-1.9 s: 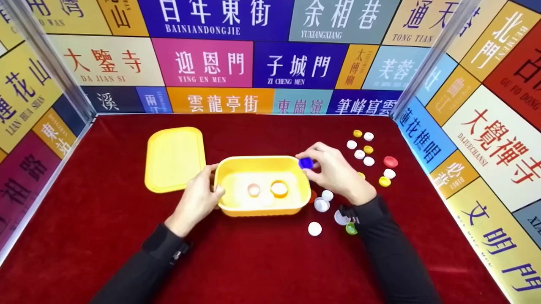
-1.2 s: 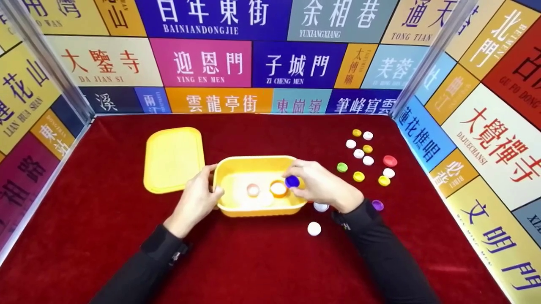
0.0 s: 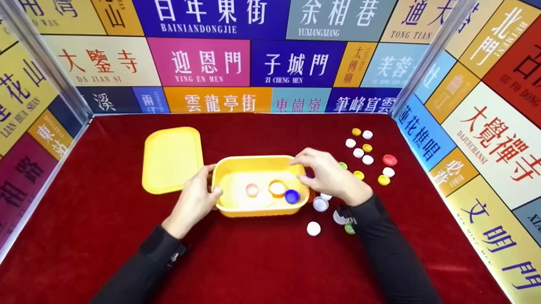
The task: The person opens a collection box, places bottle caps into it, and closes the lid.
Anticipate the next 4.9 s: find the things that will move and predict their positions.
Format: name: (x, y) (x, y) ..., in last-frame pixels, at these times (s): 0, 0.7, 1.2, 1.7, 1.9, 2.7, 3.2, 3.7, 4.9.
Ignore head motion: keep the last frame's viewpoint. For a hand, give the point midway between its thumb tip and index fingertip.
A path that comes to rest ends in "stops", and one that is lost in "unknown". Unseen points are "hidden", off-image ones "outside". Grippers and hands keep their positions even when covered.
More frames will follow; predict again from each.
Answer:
small blue bottle cap: (309, 176) (309, 176) (310, 176) (310, 176) (310, 176) (316, 167) (307, 162) (293, 172) (290, 182)
right hand: (298, 167) (312, 165) (309, 176) (311, 175) (312, 175) (317, 165) (307, 161) (295, 171) (297, 162)

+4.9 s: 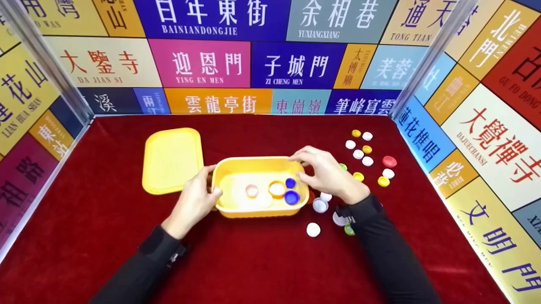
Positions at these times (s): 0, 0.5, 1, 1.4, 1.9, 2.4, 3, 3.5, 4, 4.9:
blue bottle cap with white print: hidden hidden hidden hidden (309, 172) (313, 167) (304, 163) (286, 181) (280, 192) (277, 205)
right hand: (297, 163) (308, 157) (302, 170) (304, 174) (311, 172) (314, 165) (304, 162) (287, 182) (281, 192) (283, 187)

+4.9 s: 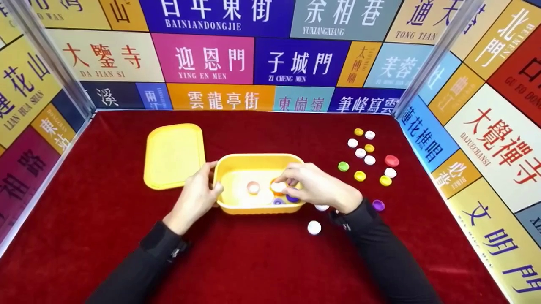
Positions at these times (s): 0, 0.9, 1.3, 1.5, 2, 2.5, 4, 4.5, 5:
red-orange bottle cap: (312, 195) (312, 195) (312, 195) (313, 194) (316, 190) (318, 183) (292, 184) (291, 192) (292, 193)
right hand: (285, 184) (321, 178) (312, 192) (311, 193) (316, 190) (319, 182) (294, 184) (294, 182) (301, 170)

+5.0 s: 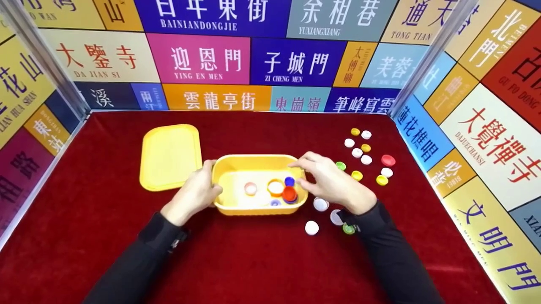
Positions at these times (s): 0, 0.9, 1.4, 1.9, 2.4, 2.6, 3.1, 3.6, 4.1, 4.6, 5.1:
green bottle cap: (340, 165) (340, 165) (339, 168) (335, 165) (318, 162) (306, 165) (279, 188) (277, 203) stops
right hand: (298, 170) (339, 161) (340, 167) (336, 164) (319, 160) (306, 164) (281, 188) (284, 185) (302, 172) (324, 176) (331, 193)

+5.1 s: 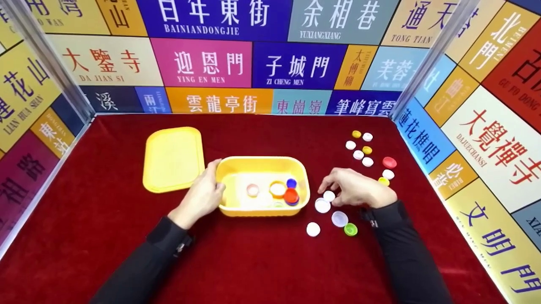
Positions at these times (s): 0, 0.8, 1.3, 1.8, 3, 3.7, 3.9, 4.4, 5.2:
small white bottle cap: (329, 196) (326, 189) (316, 169) (294, 172) hidden hidden hidden hidden hidden
large white bottle cap: (322, 204) (322, 204) (322, 204) (322, 204) (322, 204) (322, 204) (322, 204) (321, 207) (326, 184)
right hand: (332, 195) (329, 187) (317, 167) (296, 170) (301, 166) (323, 182) (324, 194) (322, 204) (329, 181)

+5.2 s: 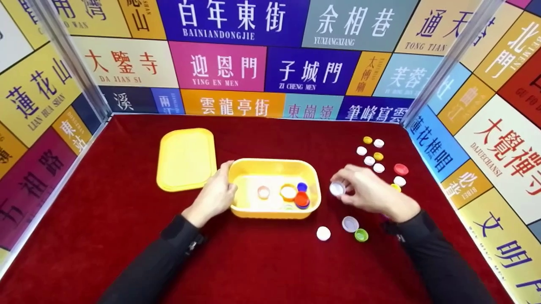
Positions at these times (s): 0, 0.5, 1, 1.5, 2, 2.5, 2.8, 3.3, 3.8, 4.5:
large white bottle cap: (337, 188) (308, 171) (268, 175) (247, 179) stops
right hand: (340, 186) (311, 169) (273, 173) (256, 176) (263, 176) (281, 161) (307, 141) (361, 141) (369, 155) (364, 152)

